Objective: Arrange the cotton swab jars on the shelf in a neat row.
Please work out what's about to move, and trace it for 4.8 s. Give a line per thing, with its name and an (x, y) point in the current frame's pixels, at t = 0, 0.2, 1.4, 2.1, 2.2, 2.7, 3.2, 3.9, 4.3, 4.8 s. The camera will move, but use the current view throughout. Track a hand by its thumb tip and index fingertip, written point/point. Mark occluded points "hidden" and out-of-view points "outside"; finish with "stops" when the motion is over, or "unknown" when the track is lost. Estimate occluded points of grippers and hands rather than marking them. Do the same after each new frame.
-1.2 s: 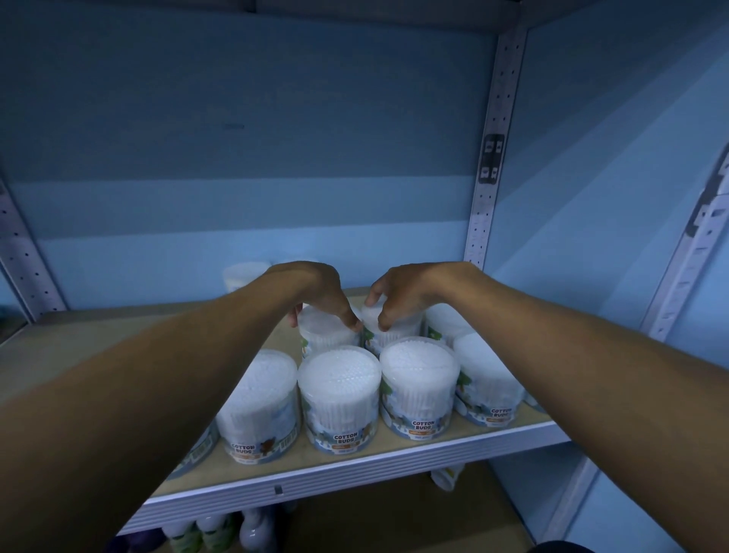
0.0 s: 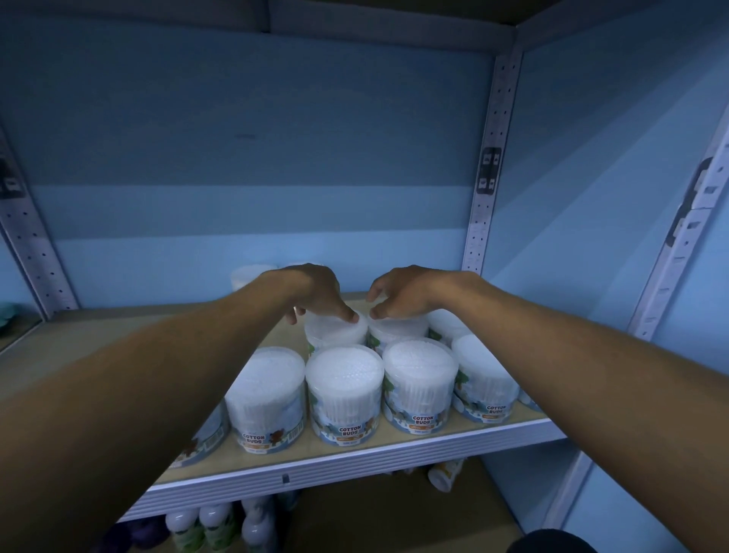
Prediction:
clear cotton swab jar: (251, 279) (251, 282) (253, 295) (247, 303) (244, 306) (217, 328) (212, 328) (211, 330) stops
clear cotton swab jar: hidden hidden (300, 291) (299, 300) (297, 303) (280, 321) (275, 321) (272, 322) stops
left hand: (357, 318)/(333, 302) (335, 306)/(321, 286) (276, 282)/(272, 265) (270, 288)/(266, 277) (267, 290)/(263, 279) (244, 302)/(242, 296) (235, 314)/(239, 285) (240, 316)/(233, 282) (216, 323)/(238, 292) (227, 322)/(227, 289)
right hand: (370, 312)/(368, 299) (356, 305)/(354, 294) (287, 281)/(287, 261) (282, 288)/(289, 269) (281, 292)/(287, 273) (259, 309)/(267, 293) (247, 306)/(271, 285) (258, 316)/(262, 288) (255, 317)/(275, 295) (268, 319)/(263, 302)

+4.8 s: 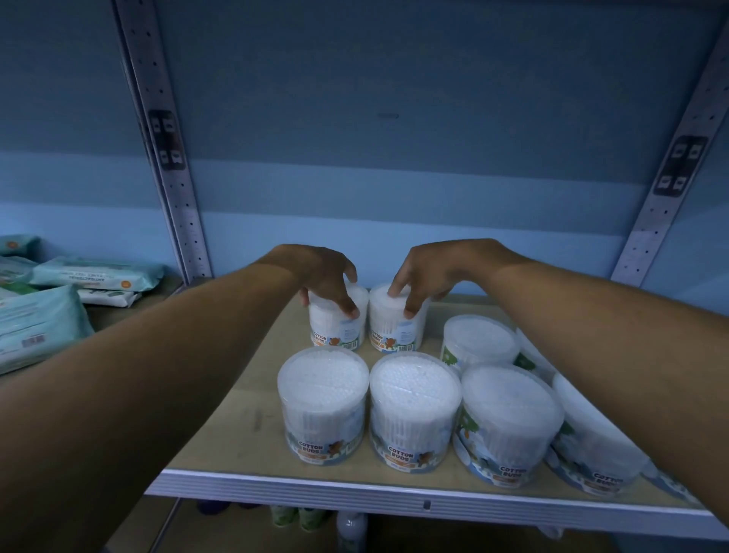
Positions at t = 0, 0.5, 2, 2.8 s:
clear cotton swab jar: (337, 319) (338, 320) (339, 324) (335, 334)
clear cotton swab jar: (398, 320) (398, 321) (402, 327) (409, 338)
left hand: (359, 314)/(354, 278) (352, 313)/(355, 282) (362, 317)/(352, 289) (367, 339)/(353, 307)
right hand: (402, 318)/(392, 297) (379, 317)/(396, 290) (380, 314)/(384, 293) (383, 343)/(389, 314)

